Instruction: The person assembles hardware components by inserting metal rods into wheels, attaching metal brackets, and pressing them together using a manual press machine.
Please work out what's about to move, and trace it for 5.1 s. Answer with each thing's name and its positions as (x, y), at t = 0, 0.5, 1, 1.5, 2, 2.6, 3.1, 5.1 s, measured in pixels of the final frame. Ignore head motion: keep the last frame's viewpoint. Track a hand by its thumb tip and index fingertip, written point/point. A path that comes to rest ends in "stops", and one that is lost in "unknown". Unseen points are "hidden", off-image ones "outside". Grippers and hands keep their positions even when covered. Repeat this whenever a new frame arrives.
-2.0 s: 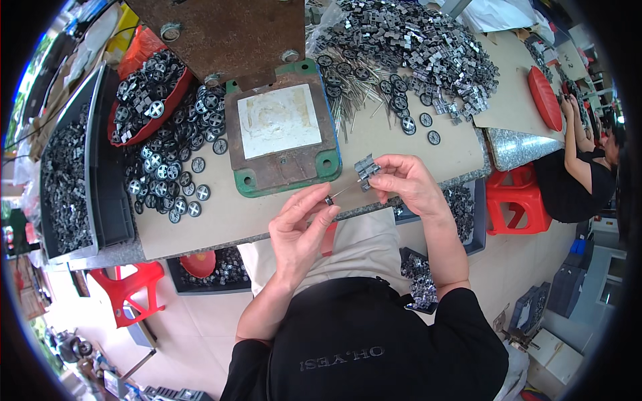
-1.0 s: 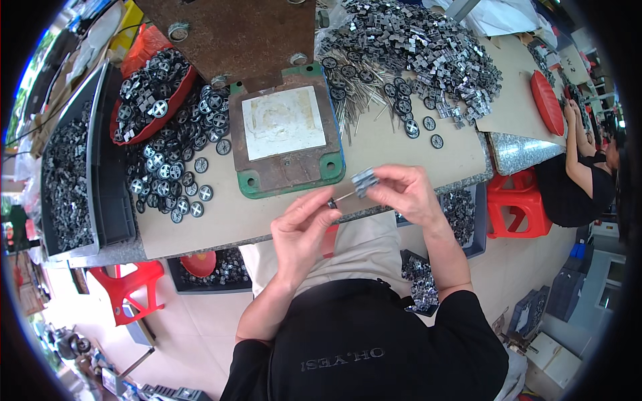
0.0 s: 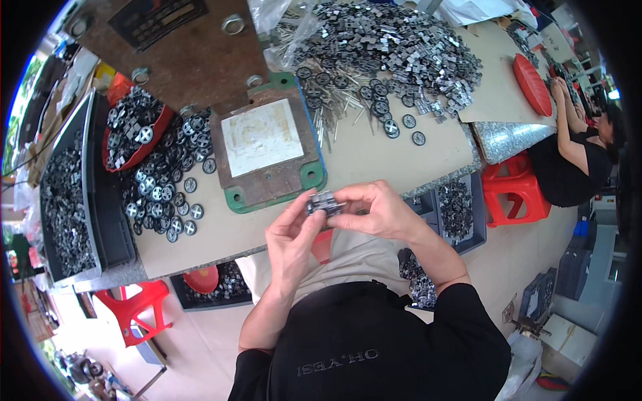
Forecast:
black spoked wheel with axle rod: (310, 207) (310, 208) (306, 211) (310, 214) (311, 216) (291, 200) (253, 137) (119, 106)
gray metal bracket: (324, 204) (325, 203) (319, 204) (324, 208) (324, 208) (299, 195) (249, 131) (119, 94)
black spoked wheel: (418, 137) (419, 138) (336, 197) (346, 204) (343, 203) (312, 192) (246, 122) (118, 84)
left hand: (318, 214)/(311, 189) (316, 210)/(316, 194) (317, 212)/(308, 195) (319, 215)/(312, 198) (320, 218)/(309, 200) (301, 204)/(295, 181) (253, 133)/(243, 121) (122, 98)/(113, 95)
right hand: (338, 216)/(328, 199) (416, 141)/(418, 130) (342, 203)/(332, 182) (351, 216)/(337, 197) (346, 212)/(337, 198) (315, 193)/(310, 176) (260, 124)/(255, 114) unknown

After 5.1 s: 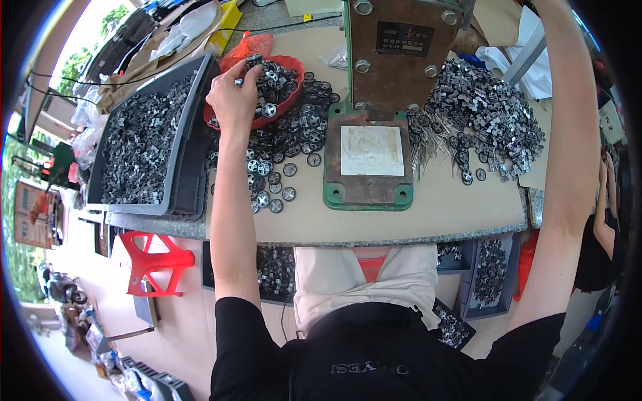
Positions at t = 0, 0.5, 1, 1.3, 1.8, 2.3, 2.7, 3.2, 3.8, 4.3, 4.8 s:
black spoked wheel: (314, 159) (310, 161) (343, 213) (374, 220) (380, 222) (387, 219) (389, 218) (391, 219) (392, 218) (397, 219) (401, 222)
thin metal rod: hidden hidden hidden (418, 171) (400, 216) (395, 215) (395, 218) (397, 219) (398, 218) (399, 220) (406, 224)
left hand: (251, 74)/(240, 68) (304, 163)/(294, 159) (333, 213)/(336, 196) (363, 226)/(368, 205) (373, 225)/(378, 209) (373, 221)/(383, 205) (374, 221)/(384, 208) (379, 225)/(385, 208) (389, 233)/(385, 215) (381, 224)/(386, 208) (386, 228)/(392, 213)

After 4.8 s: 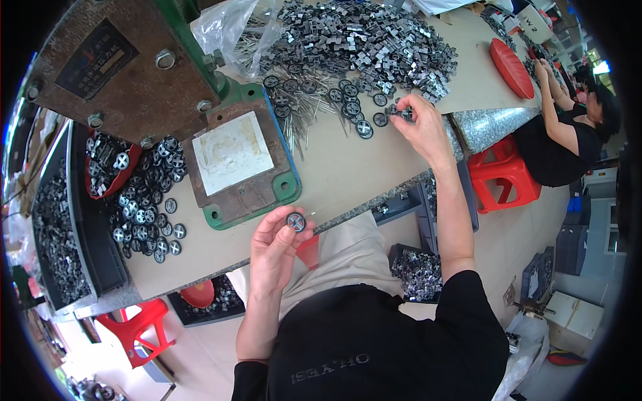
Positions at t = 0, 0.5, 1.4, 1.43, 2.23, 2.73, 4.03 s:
thin metal rod: (310, 215) (314, 209) (302, 213) (302, 213) (307, 211) (310, 207) (300, 204)
gray metal bracket: (397, 110) (336, 180) (322, 192) (323, 193) (296, 214) (301, 212) (294, 210)
black spoked wheel: (380, 119) (380, 119) (380, 119) (380, 119) (380, 119) (359, 133) (305, 197)
right hand: (397, 118)/(402, 105) (341, 185)/(330, 169) (322, 201)/(318, 185) (320, 201)/(317, 186) (319, 216)/(311, 195) (361, 141)/(367, 123) (306, 216)/(302, 203)

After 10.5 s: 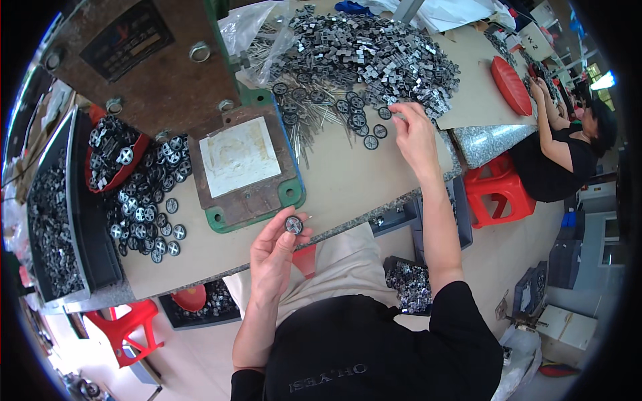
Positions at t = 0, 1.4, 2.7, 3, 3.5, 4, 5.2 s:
black spoked wheel: (293, 225) (302, 224) (319, 238) (301, 232) (286, 229) (296, 227) (294, 231)
thin metal rod: (306, 218) (321, 216) hidden (332, 220) (312, 223) (322, 218) (321, 218)
gray metal bracket: (397, 113) (344, 201) (334, 225) (314, 228) (300, 229) (308, 225) (307, 226)
black spoked wheel: (370, 142) (370, 142) (370, 142) (370, 142) (366, 148) (330, 212) (327, 217)
left hand: (290, 232)/(290, 207) (305, 233)/(299, 208) (315, 242)/(311, 218) (310, 240)/(304, 215) (289, 234)/(291, 214) (304, 232)/(300, 217) (305, 233)/(299, 218)
right hand: (393, 118)/(394, 107) (340, 208)/(331, 198) (330, 235)/(324, 226) (321, 232)/(315, 212) (369, 155)/(372, 137) (340, 221)/(324, 199) (334, 229)/(315, 204)

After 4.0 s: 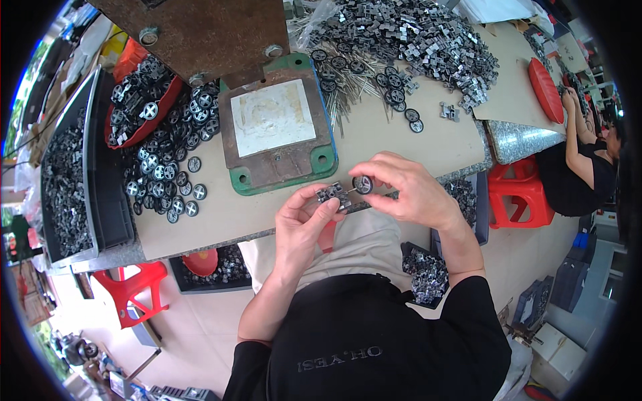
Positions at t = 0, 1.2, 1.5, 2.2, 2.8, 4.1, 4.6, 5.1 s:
black spoked wheel: (322, 197) (321, 201) (323, 203) (315, 196) (266, 114) (279, 106) (268, 113) (129, 78)
thin metal rod: (350, 190) (350, 191) (352, 194) (333, 178) hidden hidden hidden hidden
gray metal bracket: (335, 196) (335, 197) (337, 201) (325, 188) (262, 107) (271, 100) (261, 109) (129, 70)
black spoked wheel: (362, 184) (361, 188) (358, 190) (341, 170) (266, 96) (277, 89) (267, 99) (132, 59)
left hand: (330, 203)/(327, 187) (331, 204)/(327, 189) (333, 207)/(328, 190) (322, 195)/(317, 179) (266, 117)/(263, 103) (272, 112)/(261, 103) (270, 114)/(259, 103) (135, 83)/(121, 78)
right hand: (370, 196)/(356, 171) (362, 204)/(346, 175) (360, 206)/(344, 179) (339, 204)/(341, 188) (284, 117)/(283, 103) unknown

